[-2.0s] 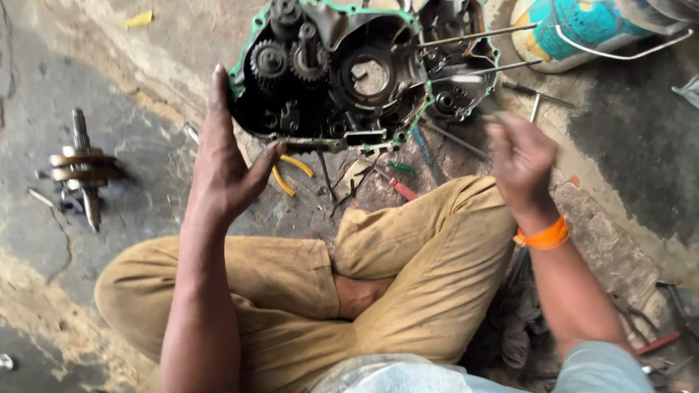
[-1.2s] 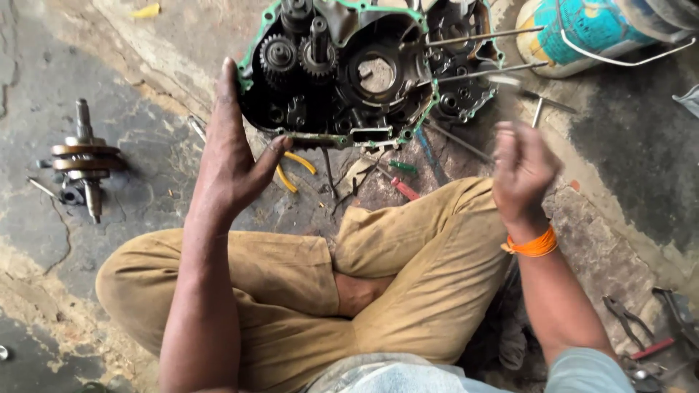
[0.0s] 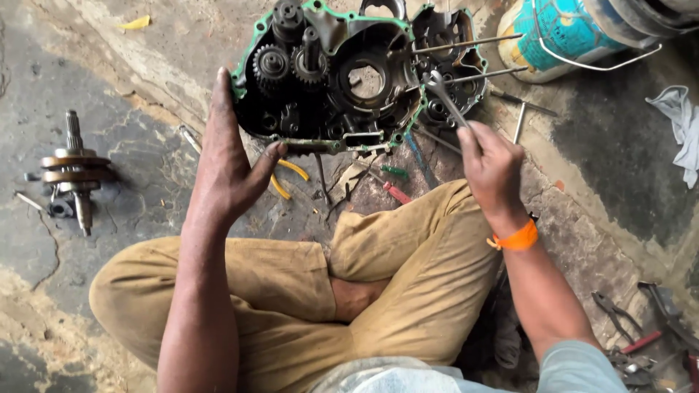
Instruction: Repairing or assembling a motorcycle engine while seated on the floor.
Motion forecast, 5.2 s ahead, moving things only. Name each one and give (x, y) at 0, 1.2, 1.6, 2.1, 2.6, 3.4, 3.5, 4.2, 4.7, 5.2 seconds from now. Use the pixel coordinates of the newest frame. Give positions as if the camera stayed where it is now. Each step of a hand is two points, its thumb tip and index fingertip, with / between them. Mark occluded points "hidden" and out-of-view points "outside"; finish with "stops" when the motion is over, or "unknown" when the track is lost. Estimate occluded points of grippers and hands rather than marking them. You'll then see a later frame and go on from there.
silver open-end wrench: (450, 107) (439, 113) (487, 115) (480, 116) (467, 122) (450, 125) (494, 132) (450, 120) stops
right hand: (473, 133)/(473, 125) (454, 140)/(446, 144) (459, 146)/(453, 146) (472, 143)/(474, 135) (476, 152)/(478, 143) (478, 152)/(478, 141) (483, 158)/(485, 147) (479, 148)/(479, 136) (478, 147)/(479, 137) (472, 149)/(472, 140)

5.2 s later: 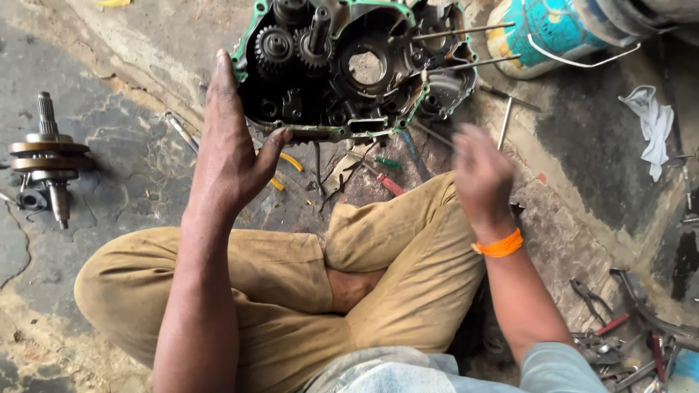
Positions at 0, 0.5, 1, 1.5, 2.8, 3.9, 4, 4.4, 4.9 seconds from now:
silver open-end wrench: (453, 109) (477, 109) (501, 117) (492, 111) (495, 134) (496, 128) (450, 133) (454, 125) (442, 144)
right hand: (471, 136)/(470, 128) (477, 135)/(472, 128) (475, 139)/(473, 127) (473, 137)/(470, 128) (478, 152)/(479, 139) (474, 153)/(473, 139) (468, 154)/(467, 142) (469, 164)/(468, 148) (462, 174)/(457, 160)

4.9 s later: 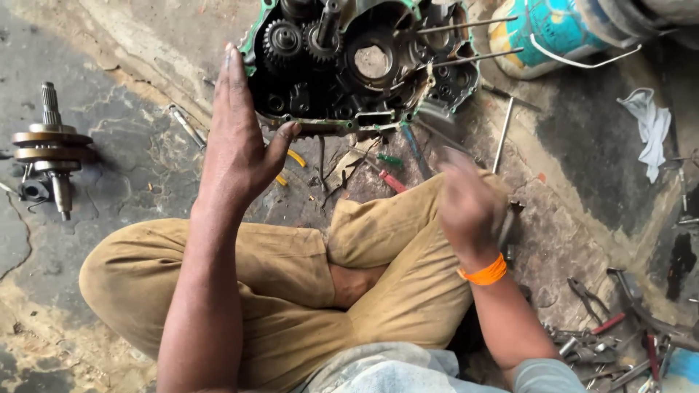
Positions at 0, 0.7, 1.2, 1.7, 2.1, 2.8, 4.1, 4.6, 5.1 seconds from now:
silver open-end wrench: (446, 140) (469, 134) (452, 131) (454, 131) (472, 147) (442, 133) (436, 140) (434, 147) (437, 150)
engine crankcase half with gears and green gasket: (335, 59) (338, 61) (337, 59) (335, 60) (333, 58) (332, 60) (311, 57) (313, 62) (304, 69)
left hand: (294, 126)/(226, 47) (295, 128)/(230, 50) (295, 125)/(230, 47) (294, 128)/(229, 48) (294, 129)/(227, 49) (293, 127)/(229, 50) (415, 128)/(410, 114) (417, 131)/(407, 128) (408, 125)/(393, 121)
right hand: (465, 169)/(460, 156) (457, 166)/(461, 150) (456, 164)/(461, 150) (455, 165)/(462, 148) (454, 168)/(457, 152) (448, 164)/(445, 152) (441, 164)/(437, 157) (439, 167)/(434, 160) (443, 170)/(438, 161)

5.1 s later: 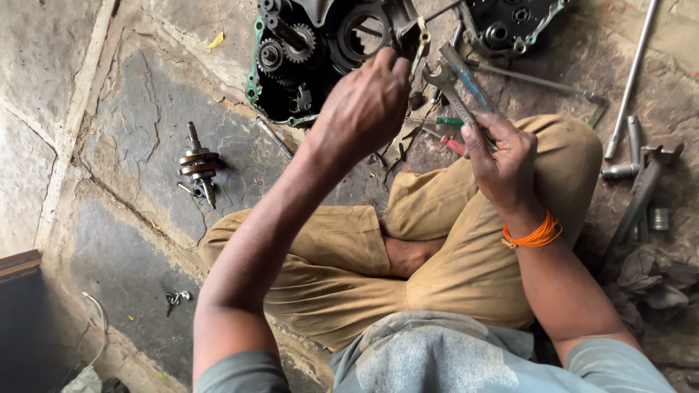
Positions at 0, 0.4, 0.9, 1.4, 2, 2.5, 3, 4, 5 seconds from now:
silver open-end wrench: (455, 102) (465, 109) (468, 110) (436, 111) (445, 98) (430, 80) (411, 85) (396, 90) (411, 116)
left hand: (408, 82)/(393, 82) (420, 83)/(403, 75) (422, 78)/(389, 94) (357, 161)/(358, 162) (325, 138)/(322, 140) (315, 143)/(312, 131) (353, 78)/(362, 34) (344, 75)/(372, 48) (346, 69)/(372, 45)
right hand: (465, 125)/(464, 114) (472, 129)/(470, 119) (479, 137)/(480, 126) (456, 139)/(456, 117) (439, 123)/(441, 103) (426, 123)/(429, 103) (432, 119)/(433, 96) (419, 116)/(420, 94) (407, 134)/(408, 113)

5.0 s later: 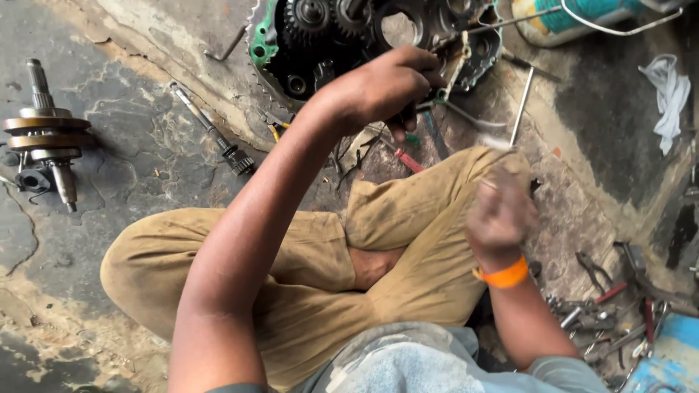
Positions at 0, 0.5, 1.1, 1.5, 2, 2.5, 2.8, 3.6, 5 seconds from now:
silver open-end wrench: (495, 158) (525, 161) (460, 123) (507, 130) (476, 129) (476, 129) (503, 132) (448, 132) (461, 124)
left hand: (426, 90)/(438, 73) (429, 89)/(436, 74) (431, 87)/(434, 74) (423, 88)/(436, 80) (424, 91)/(433, 79) (424, 88)/(432, 74) (420, 91)/(432, 76) (419, 91)/(430, 76) (413, 97)/(430, 78)
right hand: (484, 174)/(489, 155) (488, 173)/(494, 151) (482, 160)/(483, 144) (486, 160)/(490, 143) (474, 167)/(478, 148) (471, 167)/(466, 154) (472, 163)/(460, 157) (467, 167)/(458, 159) (472, 155)/(468, 147)

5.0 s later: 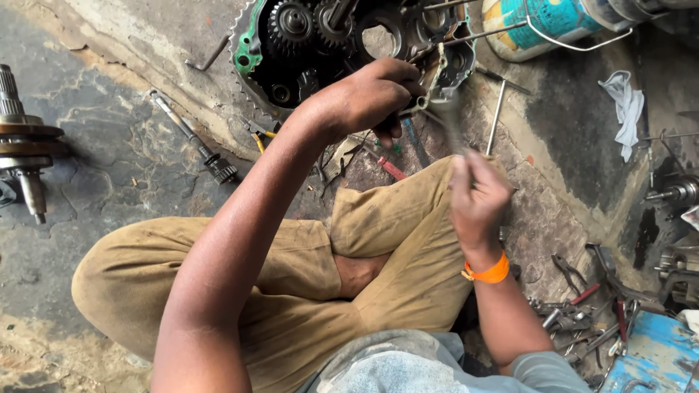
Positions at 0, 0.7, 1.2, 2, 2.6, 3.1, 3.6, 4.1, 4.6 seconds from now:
silver open-end wrench: (452, 127) (471, 108) (461, 117) (472, 119) (469, 108) (463, 103) (459, 103) (472, 101) (491, 100)
right hand: (463, 158)/(459, 150) (468, 148)/(466, 140) (462, 146)/(467, 134) (468, 144)/(477, 129) (474, 133)/(475, 123) (474, 131)/(476, 118) (473, 133)/(475, 120) (480, 127)/(469, 122) (493, 134)/(485, 123)

